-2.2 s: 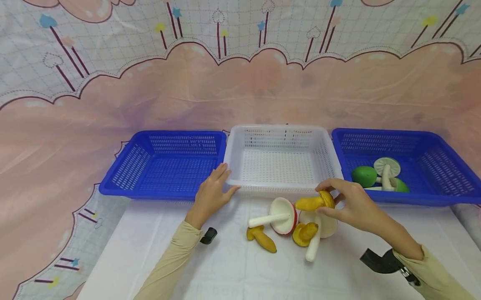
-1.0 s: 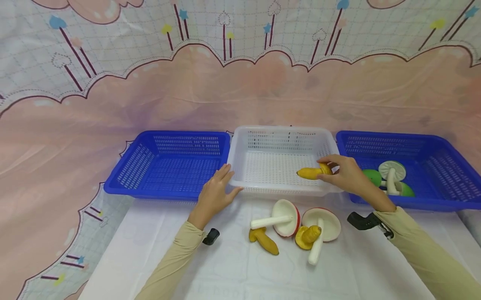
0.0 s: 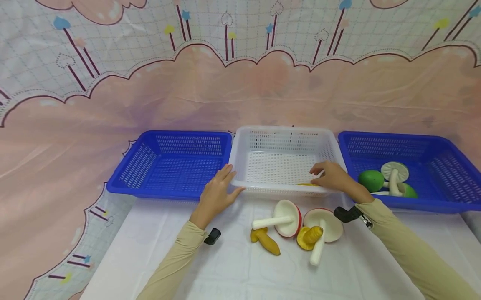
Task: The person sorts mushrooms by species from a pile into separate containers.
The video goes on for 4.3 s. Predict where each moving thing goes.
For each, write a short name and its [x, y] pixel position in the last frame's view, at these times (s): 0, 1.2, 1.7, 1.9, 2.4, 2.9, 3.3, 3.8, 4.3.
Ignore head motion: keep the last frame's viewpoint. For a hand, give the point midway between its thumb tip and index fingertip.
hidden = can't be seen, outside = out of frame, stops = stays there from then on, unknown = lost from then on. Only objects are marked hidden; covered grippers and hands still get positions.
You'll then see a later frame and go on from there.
yellow toy mushroom: [310, 237] [310, 237] [310, 237] [310, 237] [311, 237] [312, 235] [317, 227] [322, 209] [321, 193]
right hand: [306, 177] [310, 204] [307, 220] [305, 227] [305, 237] [309, 234] [315, 226] [323, 208] [322, 191]

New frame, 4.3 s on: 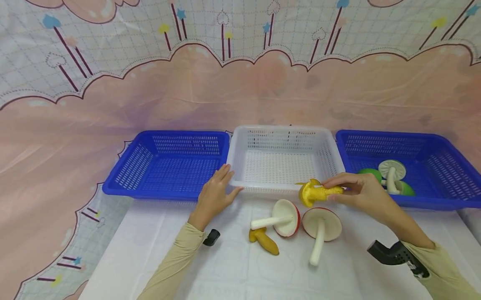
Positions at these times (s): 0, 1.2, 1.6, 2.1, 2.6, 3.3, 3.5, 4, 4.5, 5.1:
yellow toy mushroom: [319, 193] [295, 174] [291, 179] [293, 177] stops
yellow toy mushroom: [264, 240] [264, 240] [264, 240] [264, 240] [264, 240] [264, 240] [264, 240] [264, 245] [259, 243] [238, 217]
left hand: [233, 180] [233, 181] [233, 181] [234, 181] [233, 192] [248, 226] [251, 225] [256, 232] [249, 230] [226, 208]
right hand: [320, 191] [298, 170] [290, 176] [299, 176] [321, 179] [329, 180] stops

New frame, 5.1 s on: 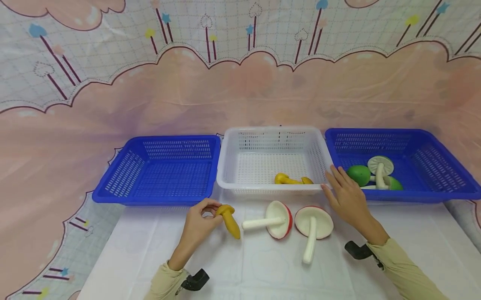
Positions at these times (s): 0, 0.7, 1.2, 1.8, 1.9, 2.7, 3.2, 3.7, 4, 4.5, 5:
yellow toy mushroom: [229, 220] [244, 190] [252, 174] [261, 166] [262, 169] [260, 175] stops
left hand: [217, 211] [231, 181] [239, 166] [250, 159] [251, 161] [251, 168] [254, 166] [261, 173] [255, 188] [249, 218] [250, 236]

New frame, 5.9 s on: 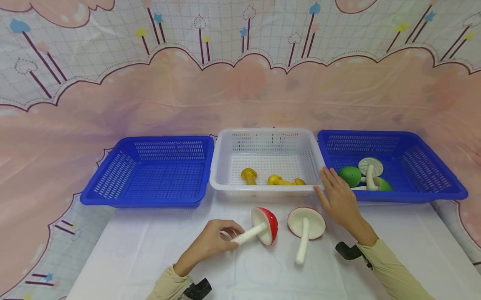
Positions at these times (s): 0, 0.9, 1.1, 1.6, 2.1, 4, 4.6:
red-capped toy mushroom with white stem: [259, 229] [251, 217] [247, 212] [235, 194] [220, 178] [188, 163] [189, 171]
left hand: [236, 240] [227, 230] [224, 226] [214, 212] [202, 198] [181, 173] [180, 181]

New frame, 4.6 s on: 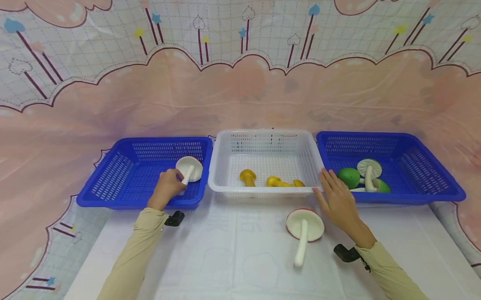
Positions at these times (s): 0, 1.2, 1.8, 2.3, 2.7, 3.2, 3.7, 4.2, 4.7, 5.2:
red-capped toy mushroom with white stem: [304, 233] [304, 233] [304, 233] [304, 233] [304, 233] [304, 233] [304, 233] [305, 233] [296, 235] [291, 230]
left hand: [179, 183] [194, 181] [213, 196] [231, 206] [248, 217] [269, 236] [285, 241] [297, 251] [285, 250] [278, 247]

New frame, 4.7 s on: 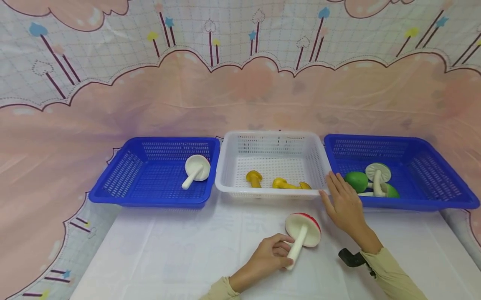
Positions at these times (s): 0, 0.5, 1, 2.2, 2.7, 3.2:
red-capped toy mushroom with white stem: [301, 238] [296, 233] [289, 223] [240, 181] [220, 172] [202, 167]
left hand: [289, 252] [283, 249] [276, 242] [227, 201] [208, 190] [192, 181]

